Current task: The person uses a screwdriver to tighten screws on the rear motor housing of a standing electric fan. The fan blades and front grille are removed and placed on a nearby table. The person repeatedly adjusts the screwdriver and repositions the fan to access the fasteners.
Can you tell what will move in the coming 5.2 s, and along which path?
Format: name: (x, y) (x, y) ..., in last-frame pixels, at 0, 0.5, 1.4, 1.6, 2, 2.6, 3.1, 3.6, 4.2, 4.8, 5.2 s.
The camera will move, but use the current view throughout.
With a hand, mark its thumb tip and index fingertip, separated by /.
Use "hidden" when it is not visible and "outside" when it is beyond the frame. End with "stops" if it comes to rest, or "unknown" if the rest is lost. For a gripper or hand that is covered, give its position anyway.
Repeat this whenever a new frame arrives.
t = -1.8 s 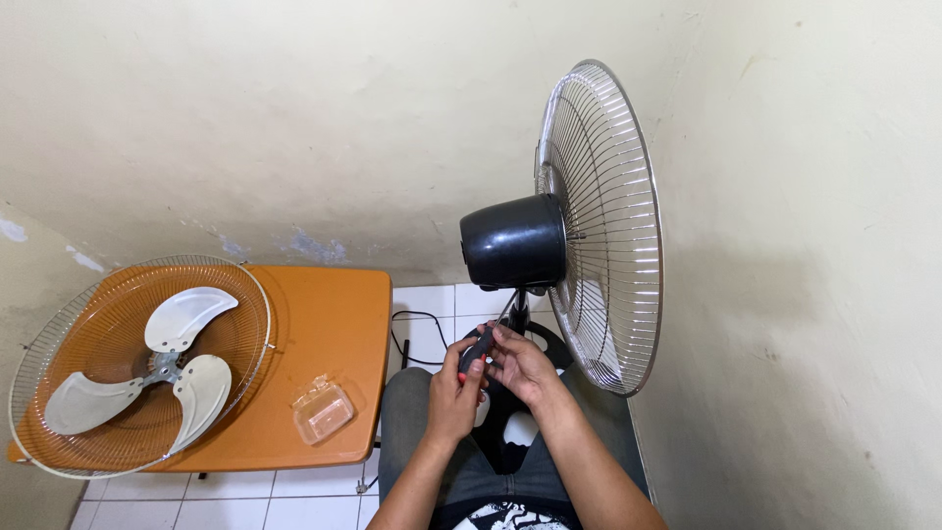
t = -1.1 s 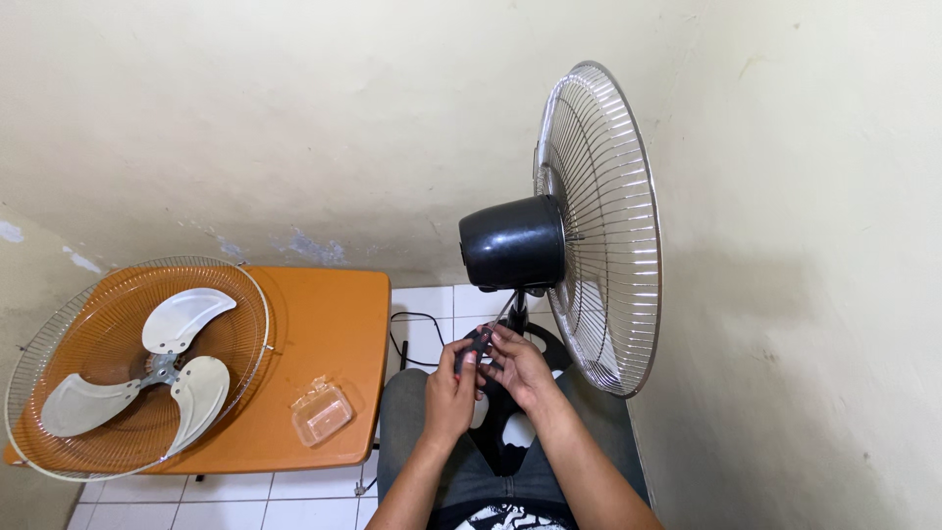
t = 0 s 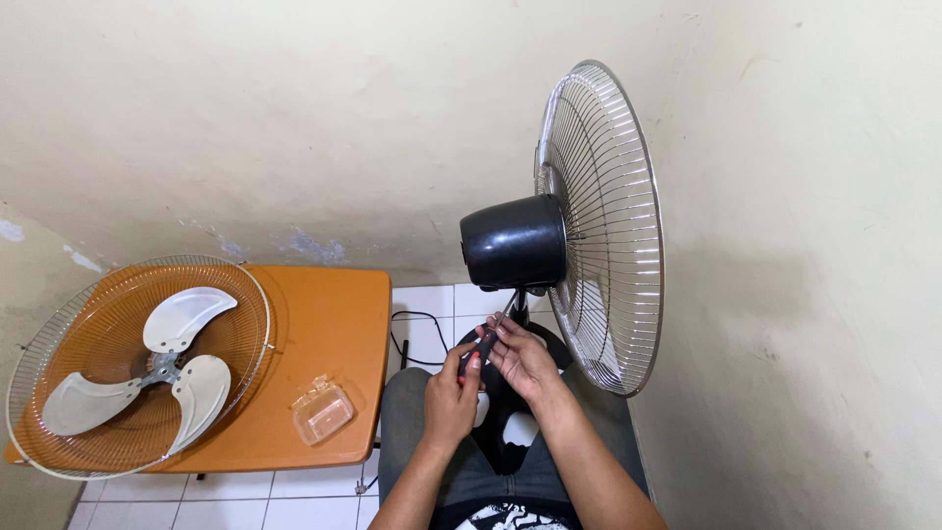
left hand: (477, 361)/(474, 346) (475, 360)/(465, 340) (488, 372)/(478, 346) (483, 362)/(474, 343) (490, 367)/(479, 342) (480, 360)/(477, 343) (485, 362)/(473, 342) (494, 363)/(480, 336) (495, 368)/(473, 338) (488, 360)/(473, 333) (474, 357)/(471, 343)

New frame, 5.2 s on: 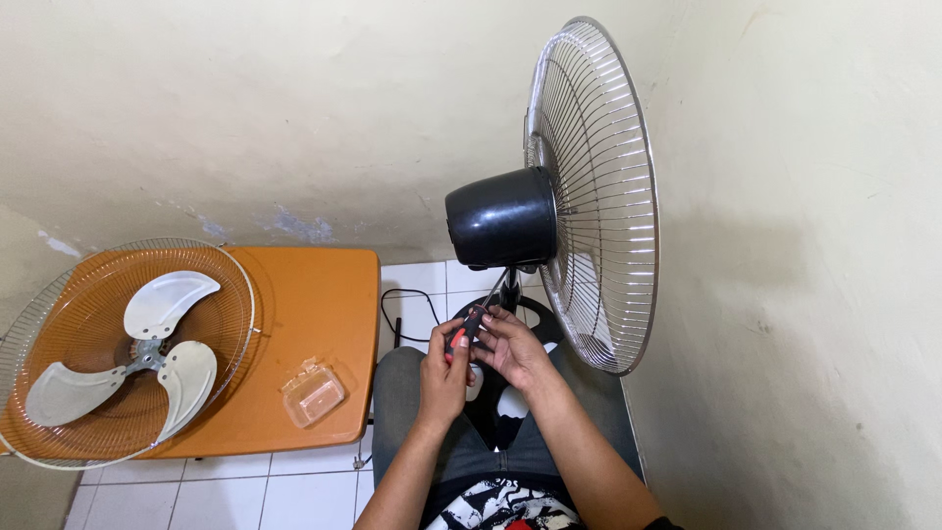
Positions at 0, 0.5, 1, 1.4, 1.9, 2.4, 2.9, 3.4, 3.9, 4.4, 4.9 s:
left hand: (466, 340)/(464, 326) (455, 337)/(461, 326) (472, 346)/(469, 329) (477, 344)/(468, 320) (472, 345)/(467, 327) (471, 345)/(464, 328) (481, 349)/(471, 323) (487, 352)/(469, 325) (467, 344)/(467, 328) (474, 344)/(464, 323) (483, 351)/(465, 324)

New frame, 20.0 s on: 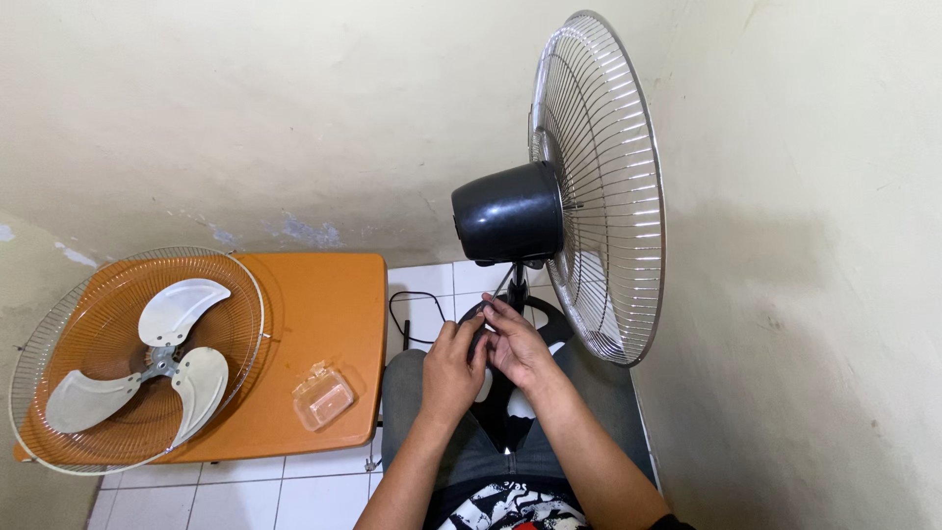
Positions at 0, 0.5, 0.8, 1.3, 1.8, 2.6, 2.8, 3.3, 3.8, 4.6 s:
left hand: (484, 340)/(478, 318) (484, 331)/(475, 314) (496, 341)/(488, 318) (487, 337)/(477, 322) (499, 346)/(479, 317) (492, 341)/(476, 318) (483, 339)/(477, 324) (486, 345)/(466, 316) (479, 342)/(459, 320) (486, 344)/(475, 321)

